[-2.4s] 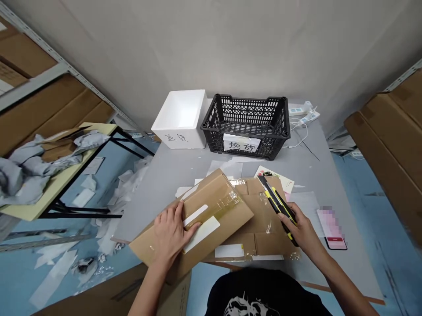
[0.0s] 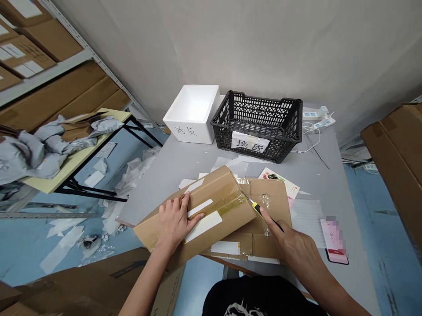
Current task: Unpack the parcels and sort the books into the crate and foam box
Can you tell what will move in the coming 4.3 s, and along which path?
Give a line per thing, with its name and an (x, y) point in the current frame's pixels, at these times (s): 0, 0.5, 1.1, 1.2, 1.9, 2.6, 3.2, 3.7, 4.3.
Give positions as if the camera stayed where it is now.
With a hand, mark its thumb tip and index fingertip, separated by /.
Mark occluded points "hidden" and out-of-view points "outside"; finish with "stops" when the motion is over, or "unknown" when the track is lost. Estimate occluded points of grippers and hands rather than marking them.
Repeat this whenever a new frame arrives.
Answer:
taped brown cardboard box: (196, 215) (197, 214) (191, 205) (190, 208) (223, 234) (222, 229) (217, 232) stops
yellow and black utility knife: (260, 211) (266, 220) (249, 215) (248, 212) (241, 189) (217, 185) (212, 187) (216, 193) (219, 202)
left hand: (202, 212)/(188, 193) (201, 210)/(188, 191) (191, 194)/(177, 181) (189, 196)/(178, 181) (197, 213)/(187, 197) (204, 214)/(202, 198) (203, 216)/(200, 200) stops
right hand: (293, 237)/(263, 211) (294, 248)/(265, 219) (257, 220)/(252, 213) unknown

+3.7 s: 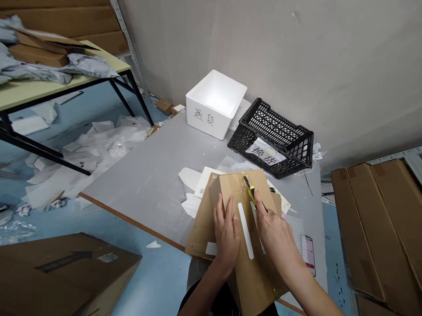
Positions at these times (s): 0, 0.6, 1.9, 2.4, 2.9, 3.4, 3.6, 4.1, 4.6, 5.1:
taped brown cardboard box: (252, 235) (252, 238) (269, 208) (263, 209) (262, 210) (261, 208) (262, 211) (253, 214) (208, 211) (200, 203)
yellow and black utility knife: (252, 194) (256, 208) (347, 228) (376, 238) (357, 278) outside outside outside hidden hidden
left hand: (233, 215)/(231, 197) (234, 217)/(231, 198) (273, 213)/(265, 185) (264, 218)/(276, 188) (260, 221)/(273, 190) (262, 216)/(271, 184) (263, 188)/(255, 164) (213, 193)/(194, 178) (185, 199)/(179, 174) (208, 186)/(195, 161)
right hand: (270, 222)/(257, 192) (271, 232)/(259, 202) (321, 233)/(294, 210) (316, 244)/(293, 220) (366, 315)/(319, 265) outside/(362, 289) (346, 276)/(323, 262) (322, 238)/(303, 220) (265, 204)/(248, 192) (265, 190)/(248, 166)

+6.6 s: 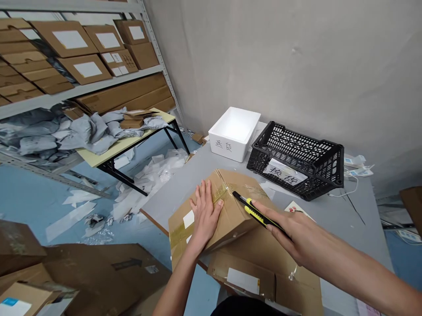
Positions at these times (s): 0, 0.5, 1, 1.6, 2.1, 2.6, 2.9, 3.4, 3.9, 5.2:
taped brown cardboard box: (215, 213) (215, 215) (222, 209) (236, 205) (241, 218) (245, 228) (246, 229) (244, 228) (250, 235) (250, 237)
yellow and black utility knife: (260, 213) (279, 212) (292, 208) (279, 197) stops
left hand: (219, 199)/(209, 181) (213, 199)/(205, 182) (215, 195)/(206, 179) (242, 187)/(230, 173) (260, 213)/(254, 190) (262, 219)/(261, 204) (260, 216)/(260, 207) (262, 215)/(266, 204) (270, 202)/(265, 201) (294, 252)/(281, 243)
right hand: (272, 226)/(253, 203) (296, 231)/(286, 207) (297, 214)/(294, 211) (282, 188)/(274, 188) (279, 216)/(278, 202) (286, 224)/(280, 210) (286, 225)/(280, 209) (284, 227)/(280, 211) (288, 236)/(284, 217) (282, 229)/(279, 214)

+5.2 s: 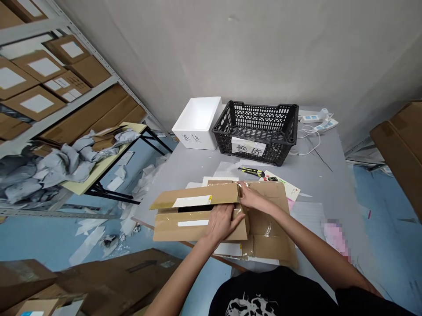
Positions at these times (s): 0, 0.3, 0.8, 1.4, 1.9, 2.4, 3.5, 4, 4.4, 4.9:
taped brown cardboard box: (200, 213) (200, 215) (198, 234) (191, 226) (170, 221) (146, 213) (143, 214) (134, 218) stops
red book in foam wrap: hidden (199, 222) (199, 222) (199, 222) (199, 222) (199, 222) (144, 226) (191, 218) (260, 205) (258, 193)
left hand: (242, 214)/(234, 210) (242, 237)/(232, 238) (193, 242)/(189, 240) (163, 224)/(161, 210) (122, 233)/(125, 221) (105, 244)/(101, 230) (159, 207)/(171, 199) unknown
right hand: (236, 198)/(235, 186) (239, 197)/(235, 186) (225, 209)/(238, 190) (206, 226)/(225, 193) (196, 212)/(204, 183) (180, 177)/(179, 171) (182, 208)/(182, 213) (173, 205)/(176, 184) (290, 216)/(275, 203) (278, 194)/(279, 191)

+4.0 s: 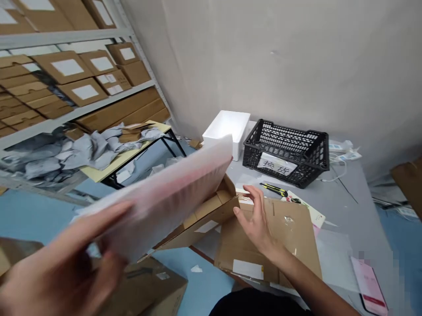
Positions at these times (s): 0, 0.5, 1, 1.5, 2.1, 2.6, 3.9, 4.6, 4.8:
taped brown cardboard box: (201, 219) (201, 219) (201, 219) (201, 219) (191, 201) (212, 216) (305, 267) (289, 249) (290, 245)
red book in foam wrap: (236, 224) (316, 222) (295, 212) (252, 183) (242, 181) stops
right hand: (238, 206)/(243, 187) (349, 239)/(324, 223) (318, 215)/(316, 212) (259, 181)/(258, 180) (248, 192)/(247, 192) (281, 210)/(266, 196) (280, 308)/(266, 276) unknown

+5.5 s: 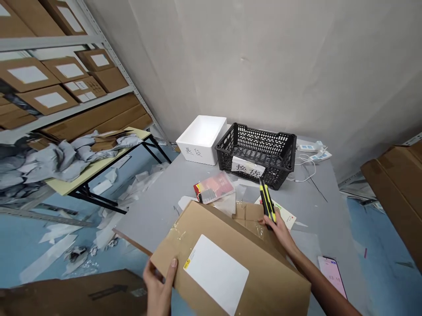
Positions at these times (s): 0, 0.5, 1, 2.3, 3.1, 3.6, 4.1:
taped brown cardboard box: (228, 265) (197, 268) (216, 252) (224, 249) stops
yellow and black utility knife: (267, 202) (258, 260) hidden (306, 240) (310, 243) (311, 243) (313, 256)
left hand: (175, 254)/(157, 250) (201, 217)/(201, 199) (228, 212)/(229, 200) (229, 217)/(228, 202) (230, 218)/(229, 202) (231, 217)/(230, 201) (234, 218)/(232, 206)
right hand: (263, 214)/(260, 213) (250, 294)/(251, 260) unknown

